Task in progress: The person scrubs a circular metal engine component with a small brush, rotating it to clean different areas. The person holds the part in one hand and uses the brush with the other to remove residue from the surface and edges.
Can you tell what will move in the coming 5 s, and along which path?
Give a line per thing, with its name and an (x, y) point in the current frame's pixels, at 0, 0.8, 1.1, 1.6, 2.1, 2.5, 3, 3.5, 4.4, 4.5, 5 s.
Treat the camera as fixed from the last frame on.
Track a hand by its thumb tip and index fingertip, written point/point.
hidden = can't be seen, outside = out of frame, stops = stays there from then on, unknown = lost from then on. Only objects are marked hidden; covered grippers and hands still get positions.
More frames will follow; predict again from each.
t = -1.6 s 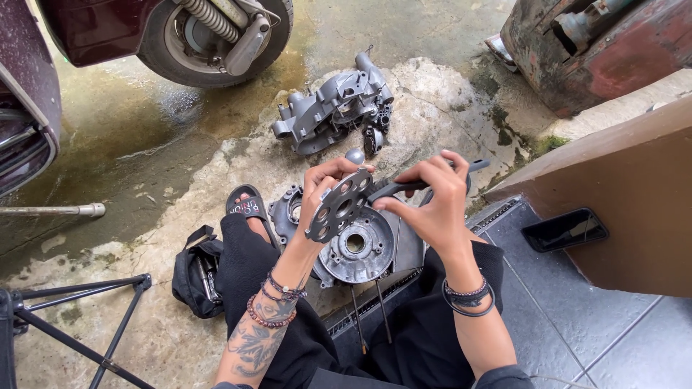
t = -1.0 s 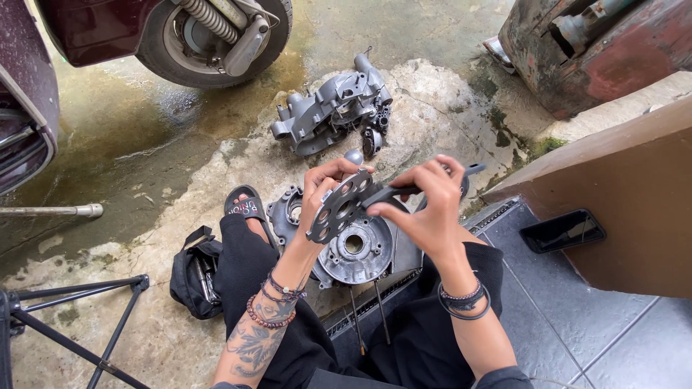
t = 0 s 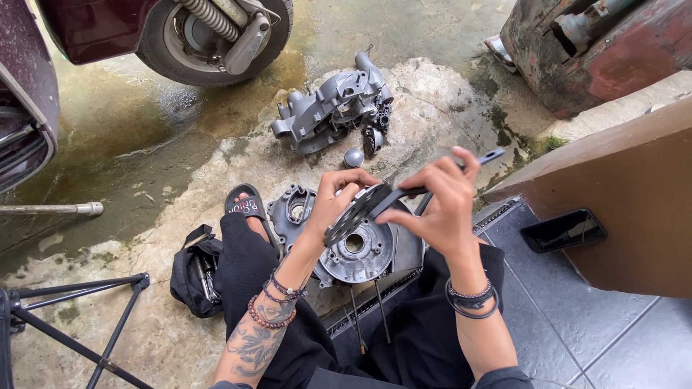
round metal clutch plate with holes: (356, 214) (358, 215) (352, 210) (358, 214) (360, 214) (360, 212) (356, 210) (350, 204) (346, 205) (345, 205) (334, 201)
small black brush: (432, 184) (428, 188) (411, 191) (427, 188) (430, 185) (431, 186) (412, 197) (404, 196) (400, 197) (394, 201) (384, 205)
left hand: (360, 186)/(385, 182) (362, 190)/(385, 182) (356, 183)/(381, 175) (363, 192)/(386, 182) (365, 194)/(387, 186) (363, 193)/(386, 185) (359, 191)/(383, 177) (347, 183)/(366, 168) (346, 181)/(368, 164) (344, 180)/(363, 163) (328, 179)/(347, 168)
right hand: (372, 218)/(402, 188) (368, 223)/(398, 194) (355, 229)/(383, 200) (371, 220)/(400, 191) (378, 216)/(406, 188) (379, 216)/(407, 187) (353, 240)/(381, 206) (349, 236)/(376, 204) (347, 235)/(372, 203) (341, 244)/(367, 211) (330, 259)/(352, 224)

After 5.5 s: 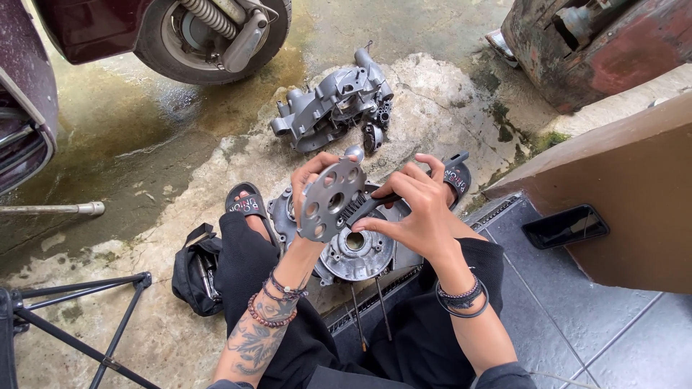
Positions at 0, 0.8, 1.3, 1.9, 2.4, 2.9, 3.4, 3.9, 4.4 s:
small black brush: (402, 189) (414, 184) (436, 172) (417, 180) (415, 183) (405, 189) (400, 190) (386, 218) (387, 226)
right hand: (350, 225)/(377, 198) (356, 219)/(385, 191) (377, 192)/(409, 172) (368, 200)/(391, 178) (367, 203)/(392, 183) (362, 212)/(385, 190) (378, 190)/(382, 180) (373, 196)/(374, 209) (375, 195)/(381, 212)

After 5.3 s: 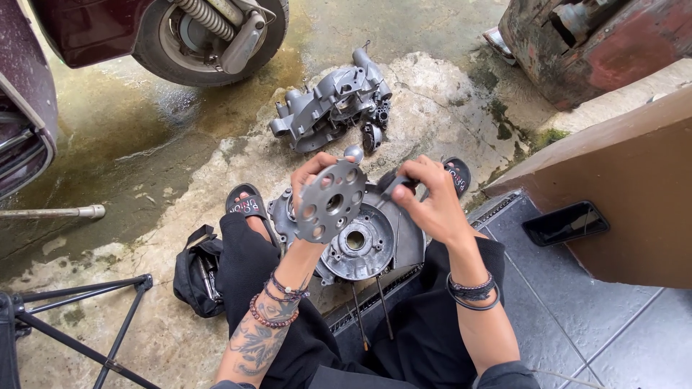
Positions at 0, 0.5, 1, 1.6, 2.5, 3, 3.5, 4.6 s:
round metal clutch plate with holes: (331, 202) (342, 209) (342, 207) (349, 211) (347, 208) (352, 210) (351, 212) (357, 214)
small black brush: (405, 179) (397, 194) (412, 174) (399, 186) (396, 194) (410, 182) (403, 190) (411, 198)
left hand: (329, 179)/(345, 170) (341, 191)/(365, 170) (342, 187)/(361, 164) (349, 192)/(367, 175) (344, 188)/(361, 173) (348, 191)/(366, 178) (352, 190)/(368, 176) (347, 190)/(372, 176)
right hand: (389, 190)/(402, 191) (358, 218)/(388, 201) (413, 164)/(404, 186) (389, 178)/(391, 200) (370, 202)/(387, 197) (386, 186)/(402, 186) (377, 198)/(395, 194) (386, 212)/(401, 207)

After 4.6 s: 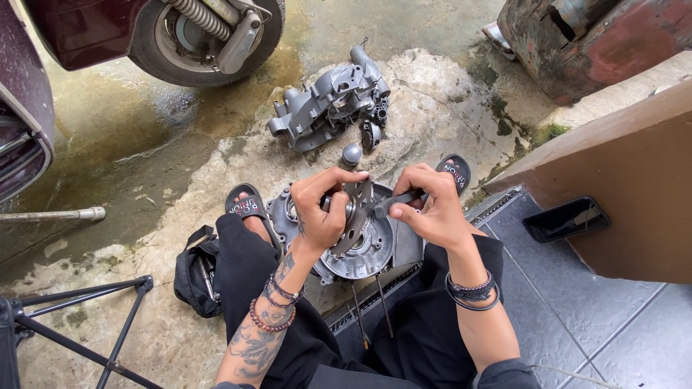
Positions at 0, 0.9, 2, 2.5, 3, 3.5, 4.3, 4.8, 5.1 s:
right hand: (382, 211)/(397, 206) (387, 189)/(404, 183) (386, 194)/(403, 198) (387, 198)/(403, 198) (382, 185)/(388, 190) (376, 208)/(390, 208) (385, 204)/(395, 205) (386, 205)/(393, 204) (381, 211)/(392, 206)

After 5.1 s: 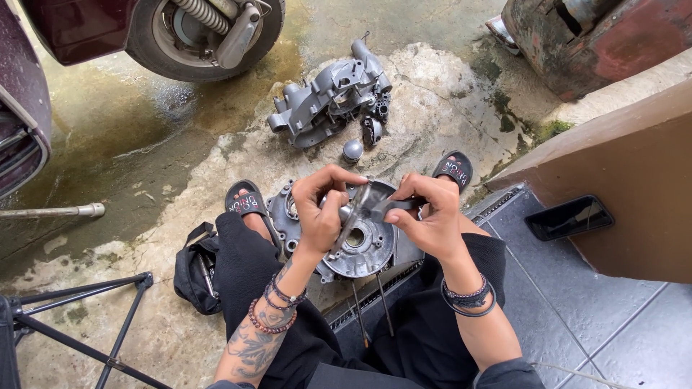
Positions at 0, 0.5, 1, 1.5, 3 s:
round metal clutch plate with holes: (350, 217) (330, 212) (315, 201) (338, 197) (314, 180)
small black brush: (401, 205) (389, 196) (406, 177) (414, 189) (349, 209)
left hand: (346, 193)/(366, 180) (335, 191)/(350, 180) (327, 181)/(345, 171) (318, 155)/(344, 146) (275, 148)/(317, 104)
right hand: (382, 212)/(393, 206) (371, 193)/(383, 195) (386, 182)/(397, 176) (360, 188)/(366, 184) (349, 214)/(351, 211)

